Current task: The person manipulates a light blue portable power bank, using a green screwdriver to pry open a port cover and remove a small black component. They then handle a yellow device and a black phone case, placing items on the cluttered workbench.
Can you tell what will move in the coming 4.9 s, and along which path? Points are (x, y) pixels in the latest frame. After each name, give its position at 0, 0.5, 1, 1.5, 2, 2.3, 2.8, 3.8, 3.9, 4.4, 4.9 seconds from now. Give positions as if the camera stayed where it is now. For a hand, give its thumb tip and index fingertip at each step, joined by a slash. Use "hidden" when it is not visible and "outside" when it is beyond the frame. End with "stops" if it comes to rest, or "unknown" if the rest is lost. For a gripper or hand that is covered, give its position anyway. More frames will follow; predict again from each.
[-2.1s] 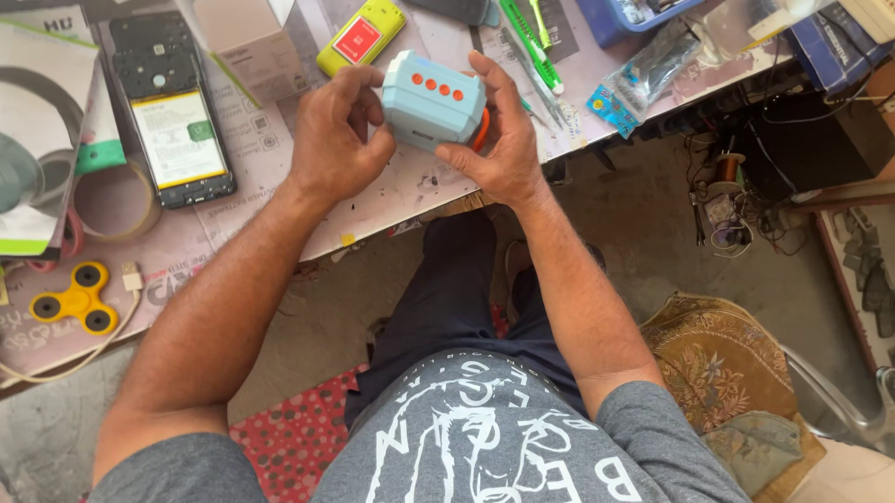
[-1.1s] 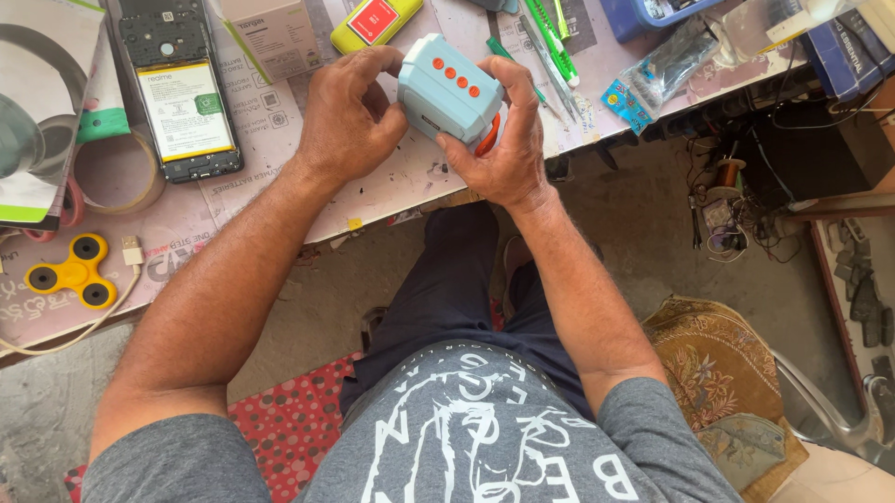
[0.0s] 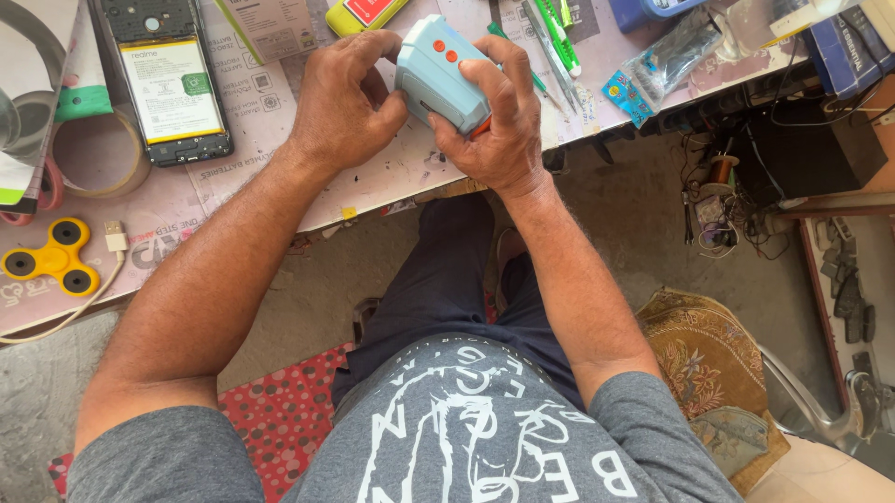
right hand: (431, 113)/(468, 70) (434, 112)/(478, 60) (432, 114)/(470, 59) (435, 113)/(479, 57) (434, 114)/(477, 60) (433, 113)/(468, 64) (432, 113)/(470, 66) (437, 115)/(451, 48) stops

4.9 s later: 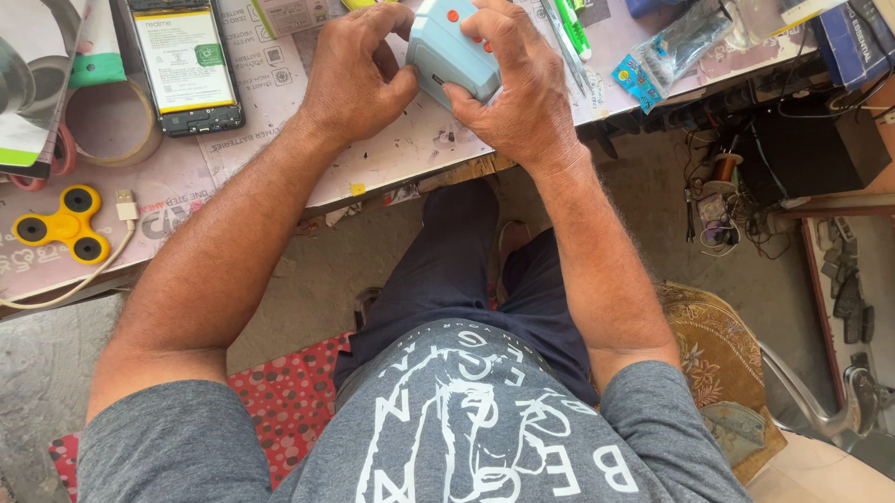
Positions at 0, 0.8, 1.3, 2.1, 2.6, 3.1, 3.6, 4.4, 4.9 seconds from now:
light blue speaker with orange buttons and strap: (452, 49) (455, 46) (455, 44) (454, 44) (455, 44) (453, 46) (446, 36) (457, 32) (458, 30)
left hand: (408, 69)/(412, 27) (409, 66)/(417, 24) (408, 64)/(416, 22) (408, 64)/(416, 23) (406, 66)/(415, 24) (407, 67)/(414, 24) (405, 60)/(409, 7) (410, 59)/outside (411, 58)/outside
right hand: (450, 87)/(472, 30) (448, 86)/(473, 17) (448, 85)/(475, 24) (445, 85)/(473, 26) (446, 84)/(475, 26) (443, 86)/(474, 27) (444, 81)/(471, 11) (452, 79)/(478, 3) (450, 79)/(478, 2)

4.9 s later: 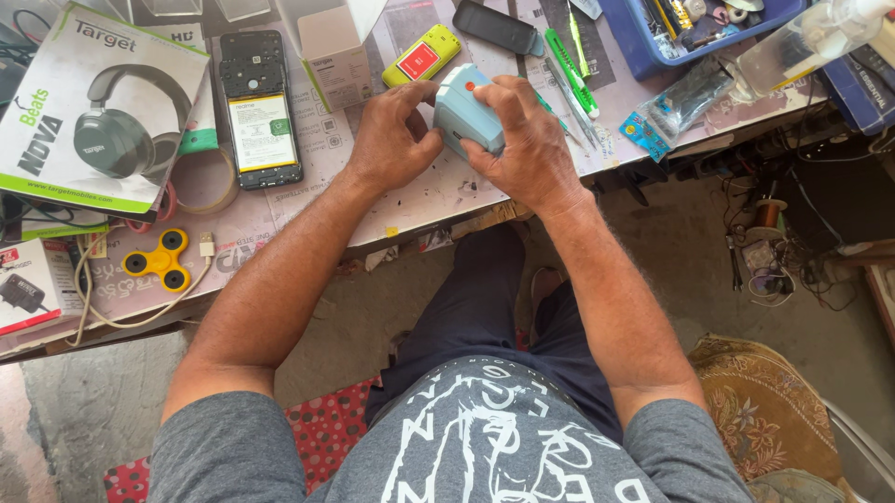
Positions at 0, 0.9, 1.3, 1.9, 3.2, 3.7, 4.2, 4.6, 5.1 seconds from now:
light blue speaker with orange buttons and strap: (468, 112) (468, 113) (469, 115) (469, 116) (469, 115) (473, 116) (452, 125) (452, 130) (443, 129)
left hand: (433, 135)/(438, 91) (432, 136)/(438, 94) (431, 140)/(439, 96) (431, 140)/(438, 100) (428, 139)/(435, 101) (429, 138)/(433, 98) (462, 172)/(426, 70) (444, 179)/(438, 72) (429, 182)/(435, 79)
right hand: (465, 148)/(482, 91) (462, 150)/(482, 95) (462, 150)/(488, 94) (463, 152)/(483, 99) (458, 151)/(494, 93) (460, 152)/(499, 93) (450, 173)/(483, 117) (473, 138)/(484, 108) (454, 134)/(464, 89)

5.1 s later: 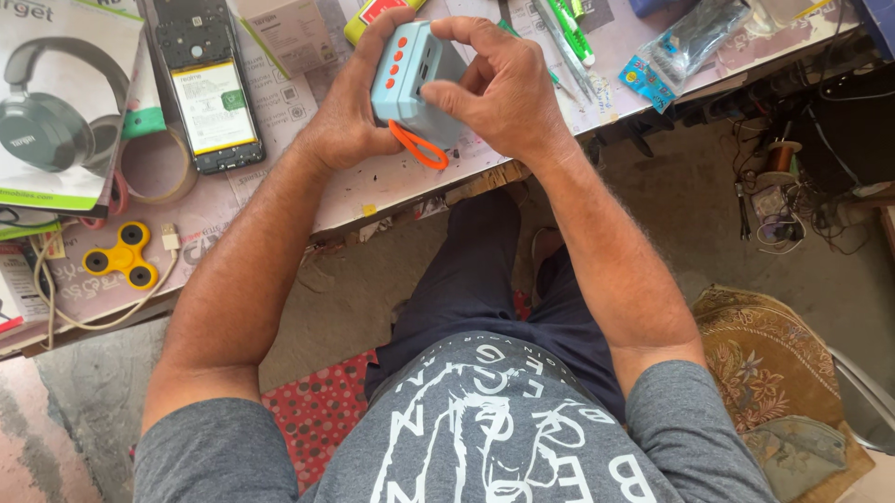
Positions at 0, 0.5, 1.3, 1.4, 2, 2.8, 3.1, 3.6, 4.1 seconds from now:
light blue speaker with orange buttons and strap: (417, 81) (415, 84) (436, 84) (440, 83) (428, 76) (442, 95) (435, 101) (440, 110) (436, 111)
green screwdriver: (531, 59) (531, 59) (531, 59) (531, 59) (531, 59) (532, 51) (531, 22) (496, 46) (472, 69)
left hand: (406, 145)/(403, 18) (400, 147)/(401, 18) (443, 144)/(409, 26) (446, 148)/(411, 32) (432, 141)/(403, 34) (423, 148)/(423, 28) (416, 158)/(415, 33) (414, 178)/(416, 37) (415, 112)/(417, 44)
right hand: (428, 87)/(436, 30) (425, 91)/(435, 36) (454, 150)/(459, 99) (457, 123)/(479, 63) (443, 143)/(462, 80) (523, 74)/(532, 41) (540, 41)/(535, 11) (503, 51)/(515, 31) (471, 83)/(492, 57)

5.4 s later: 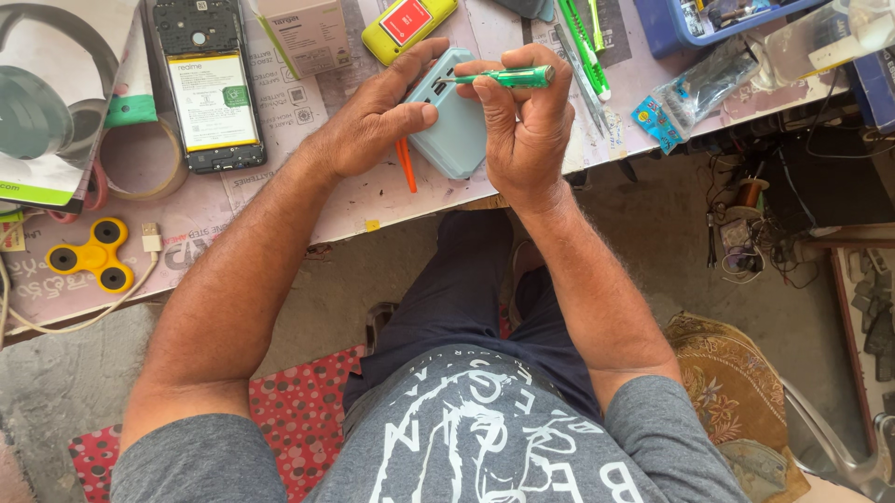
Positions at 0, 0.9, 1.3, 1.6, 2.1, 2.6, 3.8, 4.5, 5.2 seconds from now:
light blue speaker with orange buttons and strap: (450, 113) (456, 111) (447, 121) (451, 127) (453, 130) (448, 117) (426, 127) (433, 132) (426, 179)
green screwdriver: (503, 78) (538, 68) (434, 95) (419, 114) (429, 120) (527, 62) (578, 131) stops
left hand: (433, 116)/(439, 42) (431, 118)/(436, 43) (439, 150)/(440, 47) (436, 154)/(445, 49) (429, 151)/(446, 52) (413, 139)/(439, 49) (442, 172)/(373, 92) (430, 192)/(381, 72) (399, 234)/(413, 109)
right hand: (482, 81)/(508, 58) (531, 66)/(540, 50) (449, 95)/(442, 79) (451, 92)/(449, 80) (449, 98)/(461, 84) (513, 79)/(519, 81) (456, 165)/(497, 80) (463, 179)/(472, 118) (430, 208)/(453, 161)

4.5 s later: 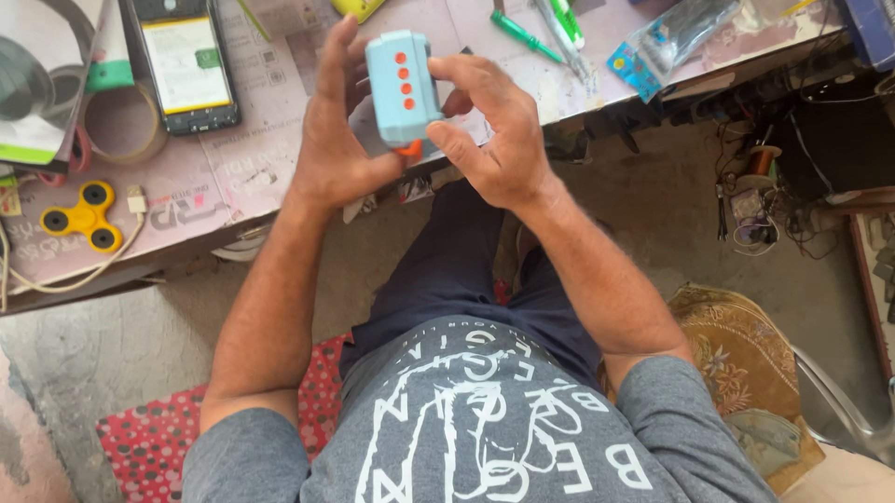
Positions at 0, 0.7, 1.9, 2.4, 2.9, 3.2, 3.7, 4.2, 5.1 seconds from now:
light blue speaker with orange buttons and strap: (403, 88) (397, 134) (399, 131) (412, 103) (474, 34) (453, 54) (497, 99) (568, 88) outside
open white cardboard box: (287, 15) (287, 15) (287, 15) (287, 15) (287, 15) outside outside (233, 20) (391, 90)
left hand: (406, 154)/(348, 29) (372, 189)/(382, 66) (386, 193)/(383, 65) (432, 163)/(373, 46) outside outside outside outside (428, 164)/(405, 144)
right hand: (434, 134)/(438, 69) (397, 157)/(413, 104) (408, 145)/(423, 110) (396, 179)/(450, 73) (530, 36)/(482, 17) (481, 58)/(473, 22) (521, 109)/(526, 49) (610, 113)/(581, 54) outside

